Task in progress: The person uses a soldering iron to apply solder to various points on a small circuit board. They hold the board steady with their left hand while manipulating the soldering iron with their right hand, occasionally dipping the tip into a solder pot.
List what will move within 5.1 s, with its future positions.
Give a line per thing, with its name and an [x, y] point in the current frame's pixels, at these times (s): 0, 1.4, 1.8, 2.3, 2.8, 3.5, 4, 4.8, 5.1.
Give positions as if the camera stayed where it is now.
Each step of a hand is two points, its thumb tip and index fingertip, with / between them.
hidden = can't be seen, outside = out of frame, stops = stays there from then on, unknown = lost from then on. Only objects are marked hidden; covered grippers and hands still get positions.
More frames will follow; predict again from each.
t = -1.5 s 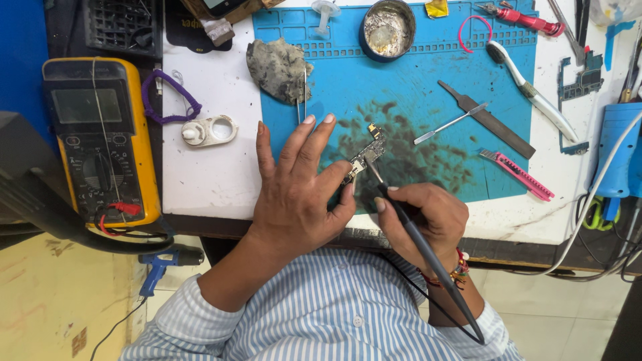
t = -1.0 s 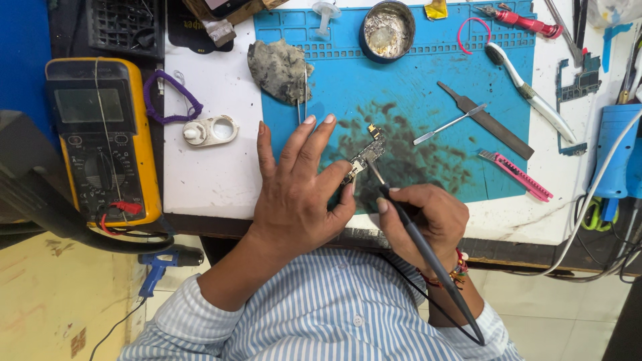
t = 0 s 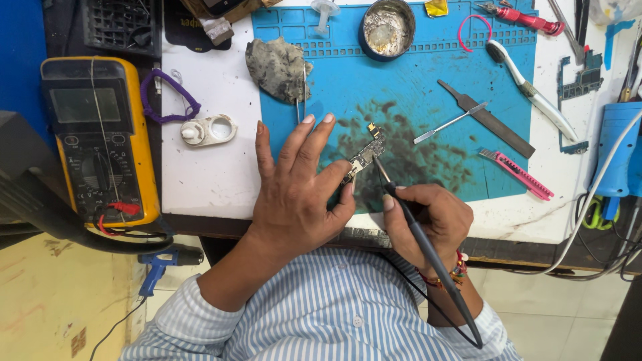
black soldering iron: [422, 241] [483, 189] [437, 233] [423, 235] [420, 240] stops
left hand: [351, 188]/[342, 169] [347, 190]/[339, 171] [346, 191]/[341, 165] [350, 185]/[345, 157] stops
right hand: [388, 199]/[401, 193] [431, 145]/[440, 143] [395, 190]/[405, 181] [386, 195]/[398, 192] [384, 200]/[396, 195] [379, 197]/[390, 192] stops

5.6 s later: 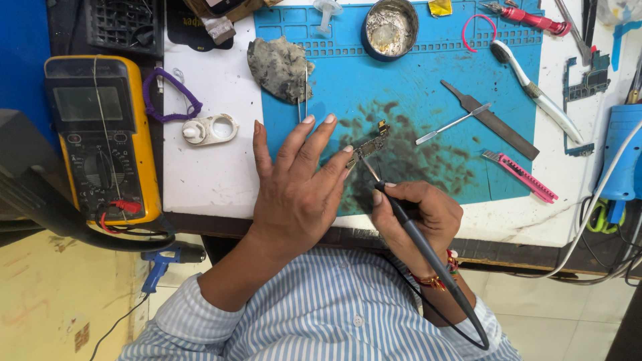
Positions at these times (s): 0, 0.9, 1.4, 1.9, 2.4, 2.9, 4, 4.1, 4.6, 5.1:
black soldering iron: [417, 237] [419, 237] [416, 233] [438, 232] [448, 228] [425, 241] [414, 240] stops
small circuit board: [367, 149] [368, 150] [369, 150] [373, 162] [357, 149] [362, 152] stops
right hand: [378, 194]/[390, 189] [381, 193]/[393, 188] [379, 191]/[391, 183] [407, 190]/[422, 179] [422, 187]/[436, 179] [388, 200]/[400, 193] [379, 202]/[392, 196] stops

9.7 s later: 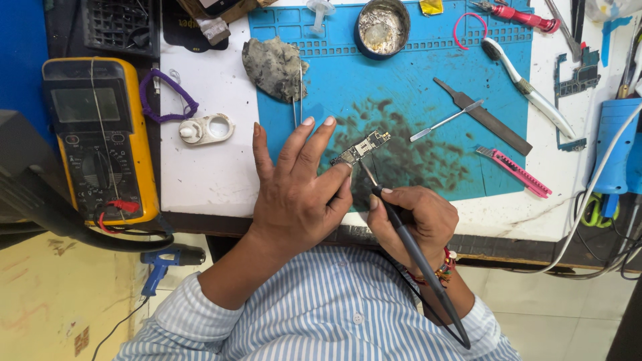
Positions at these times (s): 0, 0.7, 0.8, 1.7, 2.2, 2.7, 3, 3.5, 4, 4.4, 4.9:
black soldering iron: [408, 241] [408, 240] [407, 240] [407, 240] [408, 241] [409, 244] [410, 243] [390, 260] [389, 266] [392, 252] [411, 257]
small circuit board: [359, 150] [359, 150] [360, 149] [360, 149] [360, 150] [360, 151] [363, 148] [347, 182] [338, 190] [338, 181] [342, 171]
left hand: [349, 181]/[341, 173] [349, 181]/[341, 173] [349, 181]/[340, 173] [349, 182]/[341, 173] [349, 182]/[340, 174] [350, 183]/[342, 172] [348, 182]/[341, 171] [336, 215]/[332, 202] [326, 220]/[320, 200] [325, 208]/[320, 187] [325, 199]/[322, 174]
right hand: [374, 200]/[388, 195] [374, 200]/[388, 194] [374, 200]/[387, 194] [374, 200]/[387, 194] [374, 200]/[387, 195] [374, 200]/[387, 195] [375, 201]/[389, 195] [362, 228]/[372, 222] [359, 231]/[368, 229] [364, 217]/[371, 219] [373, 221]/[380, 222]

